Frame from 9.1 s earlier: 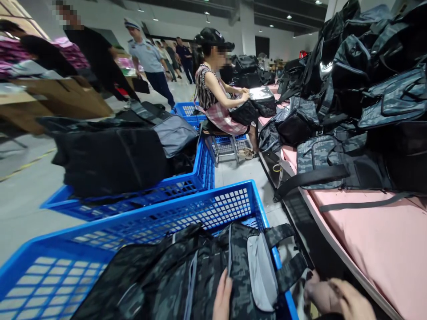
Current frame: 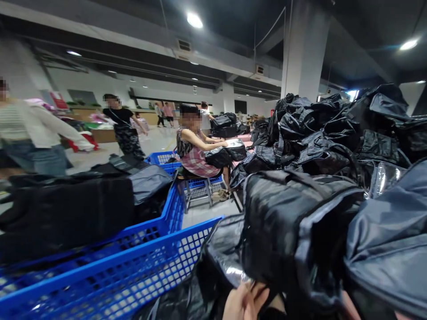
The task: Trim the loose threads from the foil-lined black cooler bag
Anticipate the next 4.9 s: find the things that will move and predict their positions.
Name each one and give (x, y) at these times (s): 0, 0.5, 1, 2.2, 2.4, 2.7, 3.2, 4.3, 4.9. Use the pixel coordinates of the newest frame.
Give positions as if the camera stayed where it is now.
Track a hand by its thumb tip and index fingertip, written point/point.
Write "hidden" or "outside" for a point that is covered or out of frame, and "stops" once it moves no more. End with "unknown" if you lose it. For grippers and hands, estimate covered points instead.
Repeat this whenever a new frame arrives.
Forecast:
foil-lined black cooler bag: (314, 240) (337, 198) (395, 240) (370, 247) (370, 251) (374, 251) (353, 271) (352, 270) (338, 274)
red thread snips: hidden hidden outside outside outside outside hidden (394, 314) outside
left hand: (255, 277)/(256, 280) (370, 262)/(383, 261) (318, 246)/(320, 230) (324, 294)/(332, 290) (329, 313)/(342, 312) (329, 302)/(335, 296) (300, 251)/(292, 234) outside outside

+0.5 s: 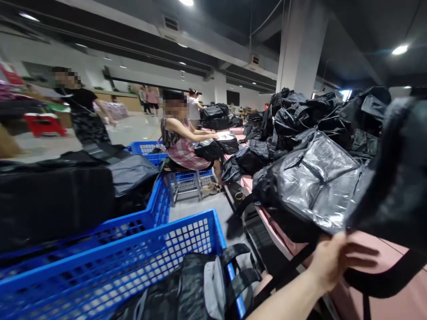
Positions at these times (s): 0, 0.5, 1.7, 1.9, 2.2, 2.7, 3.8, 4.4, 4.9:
foil-lined black cooler bag: (327, 191) (374, 229) (353, 237) (353, 240) (356, 240) (337, 258) (336, 258) (323, 261) (321, 256)
red thread snips: hidden outside (361, 310) (360, 318) outside hidden (369, 291) outside outside
left hand: (353, 246)/(363, 245) (307, 236)/(309, 221) (310, 279)/(318, 275) (314, 295)/(325, 293) (314, 285)/(320, 280) (290, 242)/(283, 226) outside outside outside

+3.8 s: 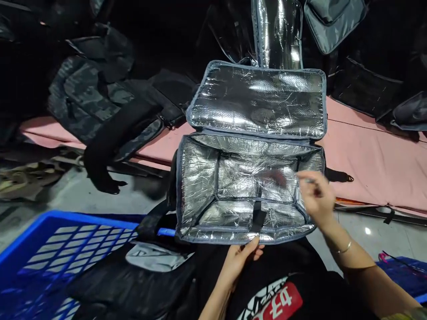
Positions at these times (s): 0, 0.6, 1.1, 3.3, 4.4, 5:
foil-lined black cooler bag: (252, 160) (242, 170) (238, 168) hidden (242, 178) (240, 177)
red thread snips: (282, 180) (280, 212) (273, 217) (274, 226) (298, 202) (281, 188)
left hand: (260, 238)/(260, 246) (265, 220)/(258, 212) (260, 219)/(255, 215) unknown
right hand: (299, 183)/(293, 175) (279, 214)/(276, 206) (276, 218)/(271, 213) (276, 231)/(269, 225) (294, 207)/(290, 190) (278, 193)/(278, 182)

